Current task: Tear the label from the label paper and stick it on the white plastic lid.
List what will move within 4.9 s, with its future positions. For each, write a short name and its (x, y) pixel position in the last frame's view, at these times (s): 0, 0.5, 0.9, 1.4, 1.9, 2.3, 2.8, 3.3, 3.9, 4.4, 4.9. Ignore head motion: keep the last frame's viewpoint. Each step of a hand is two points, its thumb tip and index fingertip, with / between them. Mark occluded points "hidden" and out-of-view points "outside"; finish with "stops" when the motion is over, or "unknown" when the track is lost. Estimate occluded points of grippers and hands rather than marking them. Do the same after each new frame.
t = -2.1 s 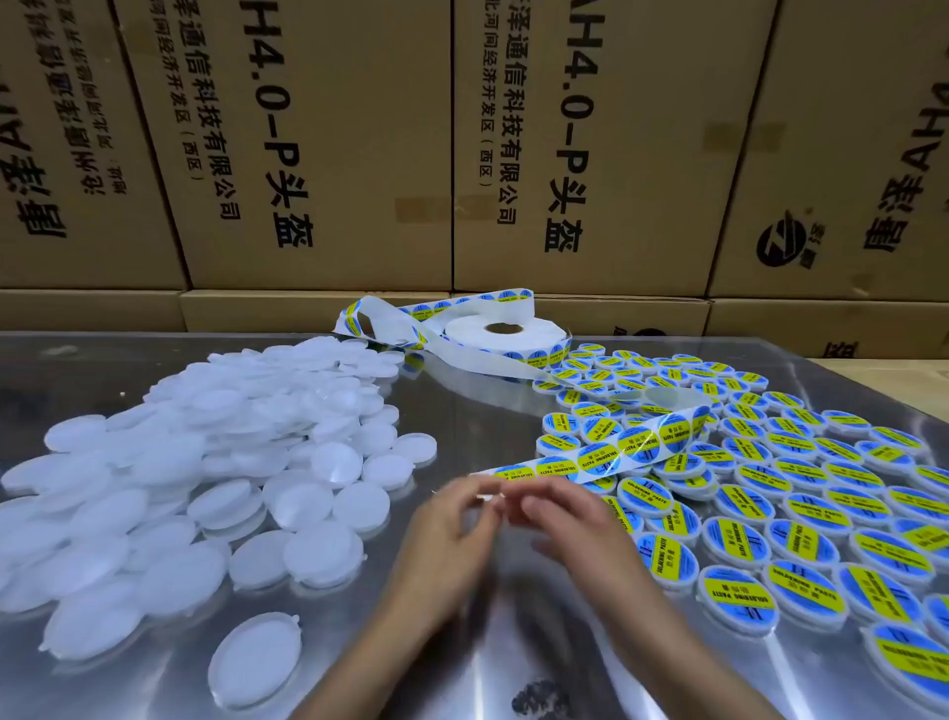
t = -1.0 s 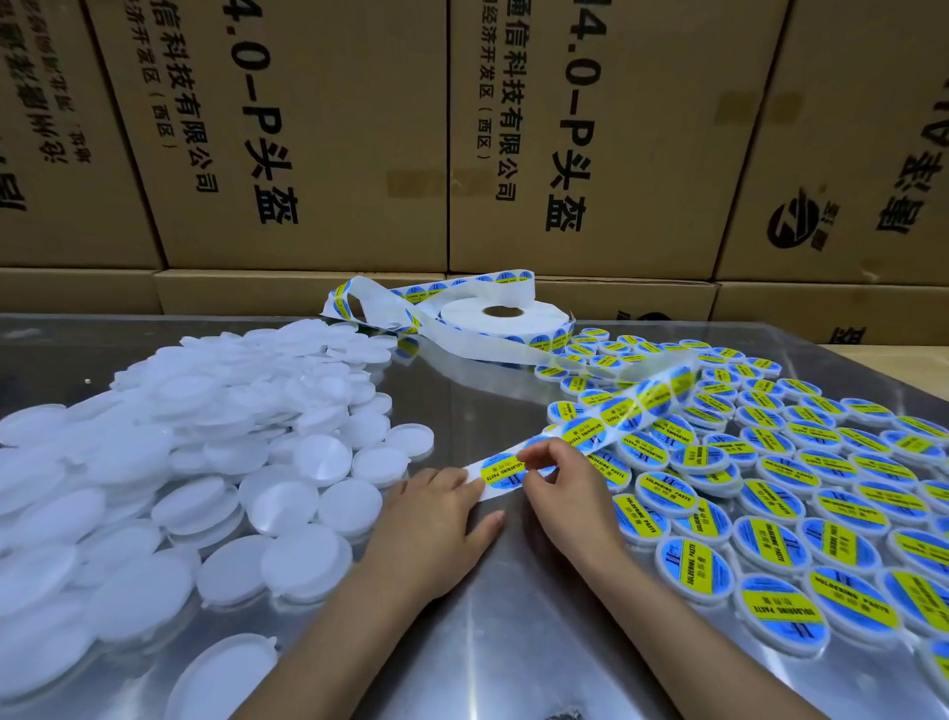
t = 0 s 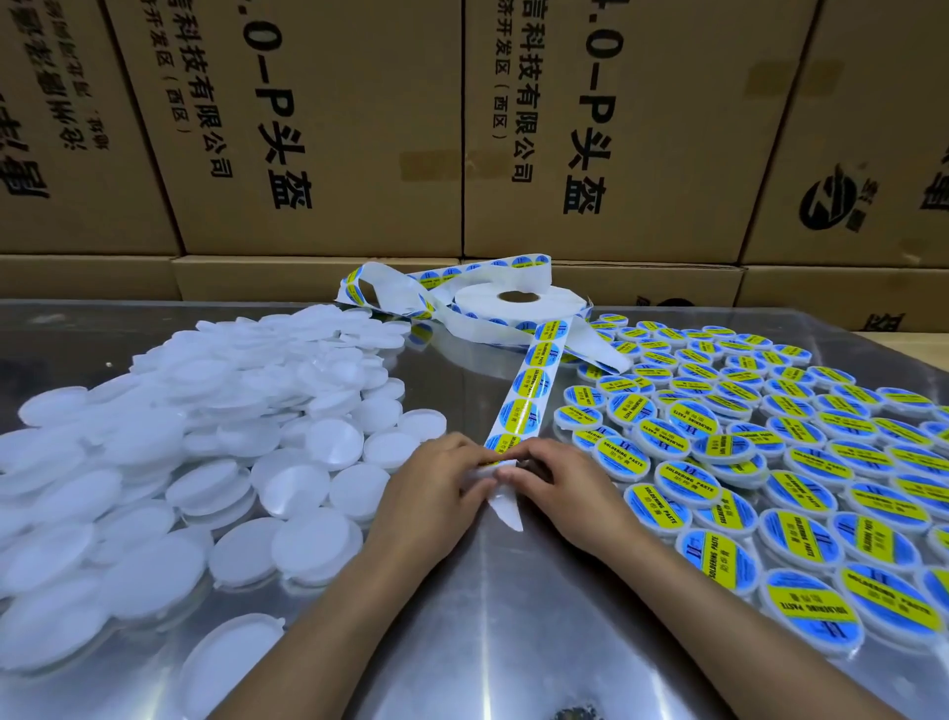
long strip of label paper: (523, 404) (521, 403) (546, 392) (554, 395) stops
white plastic lid: (359, 490) (359, 490) (359, 490) (359, 490) (359, 490) (447, 481) (476, 436) (500, 447) (507, 454) (509, 458) (540, 456)
round blue and yellow label: (497, 462) (498, 450) (472, 410) (503, 436) (521, 430) (523, 431) (505, 430) (501, 443) (506, 451) (508, 455) (534, 449)
left hand: (499, 471)/(512, 446) (491, 454)/(505, 450) (456, 407)/(467, 404) (499, 435)/(504, 425) (480, 483)/(463, 451) (477, 482)/(442, 448) (496, 464)/(462, 369) (527, 476)/(483, 368) (537, 482)/(497, 375) (538, 492)/(507, 381) (541, 491)/(519, 391)
right hand: (497, 465)/(493, 459) (507, 477)/(502, 445) (537, 472)/(524, 411) (523, 422)/(507, 453) (535, 420)/(542, 450) (536, 421)/(543, 445) (521, 427)/(522, 442) (516, 433)/(526, 453) (516, 440)/(535, 464) (509, 448)/(536, 475) (499, 448)/(515, 470)

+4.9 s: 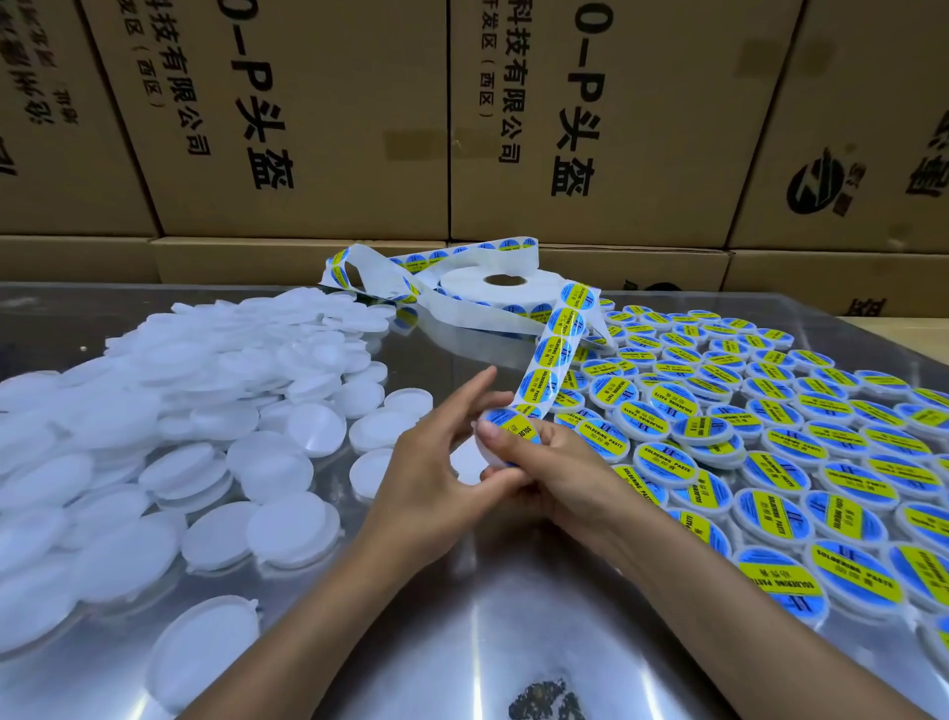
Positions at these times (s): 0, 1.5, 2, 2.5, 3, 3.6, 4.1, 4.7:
long strip of label paper: (541, 382) (540, 390) (514, 420) (501, 412) (525, 405) (555, 405) (512, 462) (575, 407)
white plastic lid: (375, 474) (375, 474) (375, 474) (375, 474) hidden hidden (398, 460) (416, 421)
round blue and yellow label: hidden (522, 418) (511, 461) (499, 470) (480, 424) (506, 435) (513, 430) (504, 421)
round blue and yellow label: hidden (542, 388) (511, 432) hidden hidden (556, 405) (519, 460) (513, 457)
left hand: (518, 472)/(496, 372) (502, 485)/(489, 450) (544, 507)/(508, 526) (505, 479)/(511, 460) (465, 416)/(473, 411) (489, 426)/(479, 397) (445, 460)/(400, 428) (417, 394)/(429, 432)
right hand: (475, 429)/(491, 451) (580, 404)/(580, 392) (496, 482)/(498, 413) (488, 482)/(479, 429) (494, 497)/(491, 413) (507, 404)/(485, 463) (516, 412)/(518, 421) (524, 404)/(509, 410)

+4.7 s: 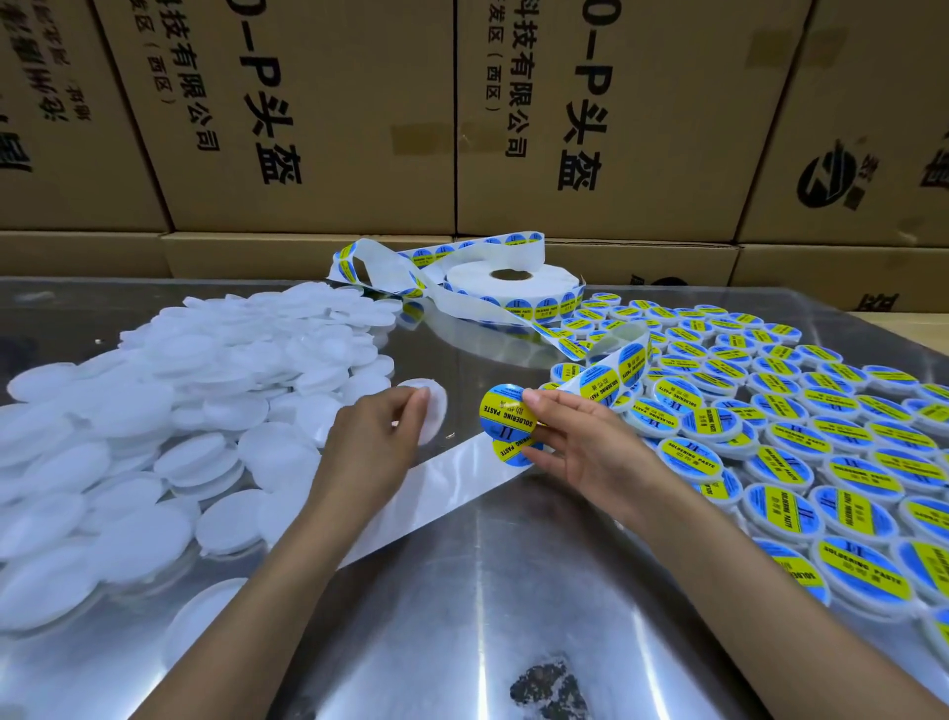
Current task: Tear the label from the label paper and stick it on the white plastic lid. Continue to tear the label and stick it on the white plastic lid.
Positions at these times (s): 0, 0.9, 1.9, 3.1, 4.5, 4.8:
long strip of label paper: (512, 450) (512, 450) (512, 450) (529, 435) (482, 444) (480, 448)
white plastic lid: (421, 411) (497, 424) (529, 413) (625, 380) hidden hidden
white plastic lid: (391, 420) (391, 420) (391, 420) (391, 420) (391, 416) (428, 433)
round blue and yellow label: (507, 413) (500, 422) (529, 411) (625, 378) hidden hidden
round blue and yellow label: (516, 448) hidden hidden (514, 445) (484, 482) (485, 485)
round blue and yellow label: hidden hidden hidden (589, 382) (485, 399) (476, 408)
round blue and yellow label: hidden hidden hidden (555, 413) (482, 440) (478, 448)
left hand: (422, 386)/(434, 424) (473, 393)/(504, 409) (490, 406)/(526, 411) (530, 504)/(531, 469) (438, 445)/(429, 404) (425, 441)/(427, 445)
right hand: (527, 396)/(512, 402) (510, 401)/(504, 405) (475, 415)/(495, 420) (641, 353)/(635, 392) (488, 486)/(481, 438) (489, 477)/(482, 451)

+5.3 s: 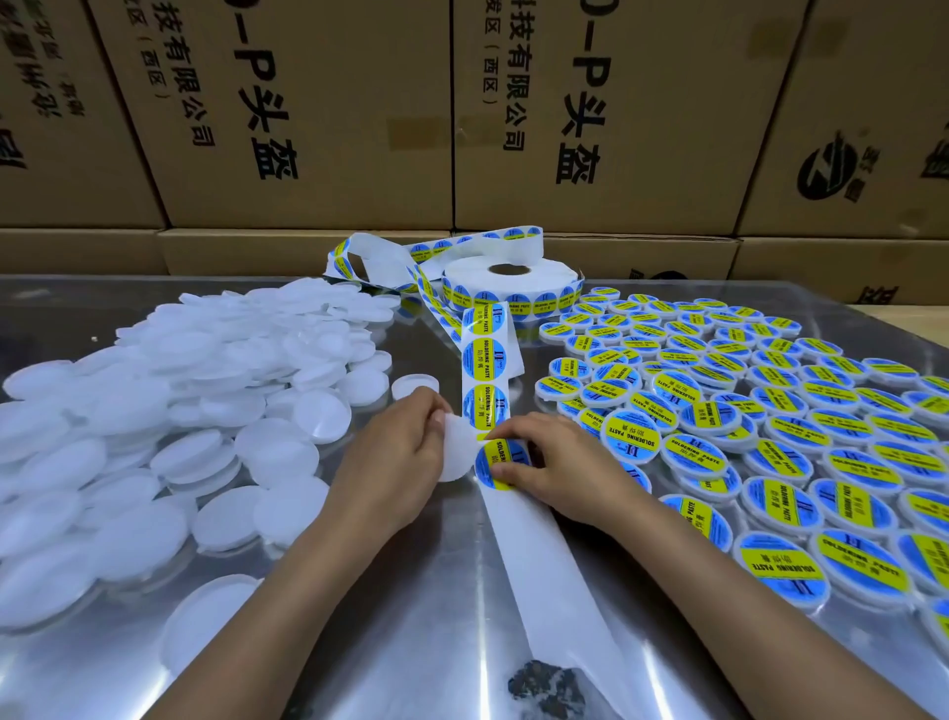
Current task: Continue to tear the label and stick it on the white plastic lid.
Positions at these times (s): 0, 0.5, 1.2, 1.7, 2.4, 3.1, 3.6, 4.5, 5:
long strip of label paper: (494, 442) (500, 442) (500, 461) (511, 483) (511, 483) (511, 483) (511, 483) (511, 483) (517, 468)
white plastic lid: (449, 447) (461, 472) (452, 488) (446, 486) (467, 442) (483, 442) (479, 441) (513, 432) (553, 392)
round blue and yellow label: (503, 463) (508, 457) (514, 441) (491, 423) (486, 431) (484, 440) (479, 440) (513, 432) (553, 390)
round blue and yellow label: (485, 359) (490, 360) (481, 350) hidden hidden hidden hidden hidden (518, 414)
round blue and yellow label: (486, 407) (490, 407) (486, 396) hidden hidden hidden hidden hidden (520, 461)
left hand: (436, 407)/(446, 420) (474, 465)/(500, 433) (525, 515)/(525, 448) (497, 516)/(470, 440) (490, 474)/(478, 406) (509, 473)/(490, 405) (507, 466)/(481, 409) (546, 475)/(501, 367) (540, 511)/(538, 466)
right hand: (488, 464)/(482, 433) (496, 454)/(498, 429) (500, 392)/(501, 429) (497, 410)/(498, 416) (492, 416)/(491, 427) (489, 428)/(495, 436) (482, 428)/(499, 369) (530, 373)/(480, 412) (549, 356)/(529, 391)

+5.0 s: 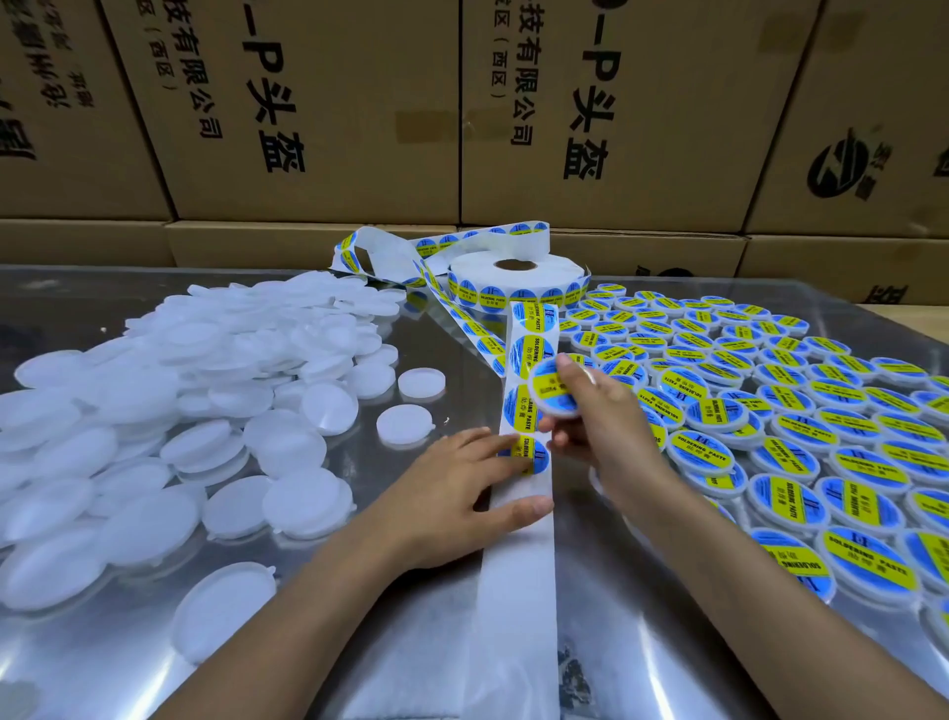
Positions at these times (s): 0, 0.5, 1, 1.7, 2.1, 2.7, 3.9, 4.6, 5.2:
long strip of label paper: (525, 460) (528, 470) (516, 476) (504, 473) (508, 477) (501, 489) stops
white plastic lid: (560, 386) (642, 428) stops
white plastic lid: (403, 425) (403, 425) (403, 425) (403, 425) (403, 425) (403, 425) (408, 427) (430, 445) (436, 411)
round blue and yellow label: (560, 384) (642, 428) stops
round blue and yellow label: (525, 408) (524, 454) (516, 477) (497, 435) (497, 432) (496, 436) (489, 450) (495, 410) (470, 439)
round blue and yellow label: (526, 454) (542, 510) (528, 528) (506, 494) (509, 491) (500, 499) (531, 557) stops
left hand: (546, 504)/(544, 460) (547, 521)/(553, 503) (527, 549)/(522, 440) (508, 509)/(512, 441) (508, 507)/(516, 456) (507, 510)/(520, 461) (457, 440)/(454, 412) (458, 452)/(440, 400) (453, 436)/(429, 368)
right hand: (557, 350)/(536, 385) (631, 390)/(653, 360) (519, 427)/(515, 426) (498, 492)/(486, 454) (496, 487)/(499, 458) (488, 490)/(492, 477) (478, 430)/(494, 438) (503, 401)/(510, 396) (490, 421)/(472, 419)

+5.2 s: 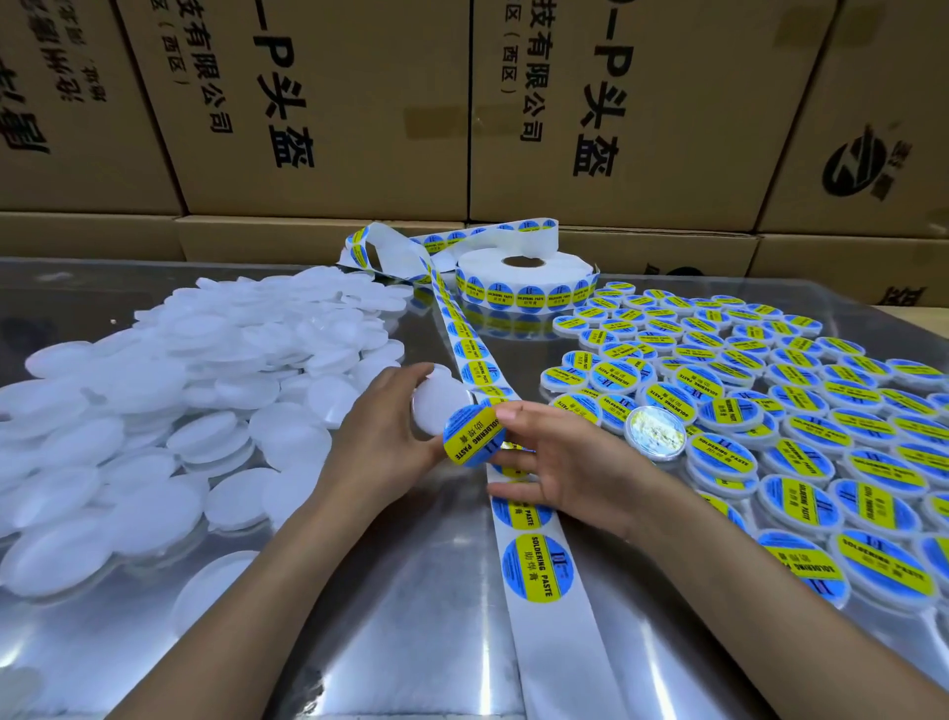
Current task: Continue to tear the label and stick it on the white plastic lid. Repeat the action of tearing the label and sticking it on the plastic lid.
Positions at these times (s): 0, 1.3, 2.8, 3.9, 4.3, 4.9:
long strip of label paper: (516, 482) (516, 482) (516, 482) (507, 488) (499, 464) (485, 459)
white plastic lid: (442, 405) (496, 419) (516, 421) hidden hidden hidden
white plastic lid: (432, 373) (432, 373) (432, 373) (442, 397) (429, 459) hidden
round blue and yellow label: (476, 434) (499, 419) (518, 421) hidden hidden hidden
round blue and yellow label: (537, 567) (537, 567) (537, 567) (530, 551) (502, 485) (497, 465)
left hand: (459, 432)/(436, 362) (529, 455)/(496, 387) (552, 457)/(512, 382) (434, 381)/(431, 400) (430, 405)/(426, 435) (502, 470)/(506, 431)
right hand: (497, 416)/(479, 414) (507, 396)/(502, 404) (519, 368)/(482, 426) (516, 518)/(497, 475) (500, 484)/(486, 436) (496, 448)/(499, 461)

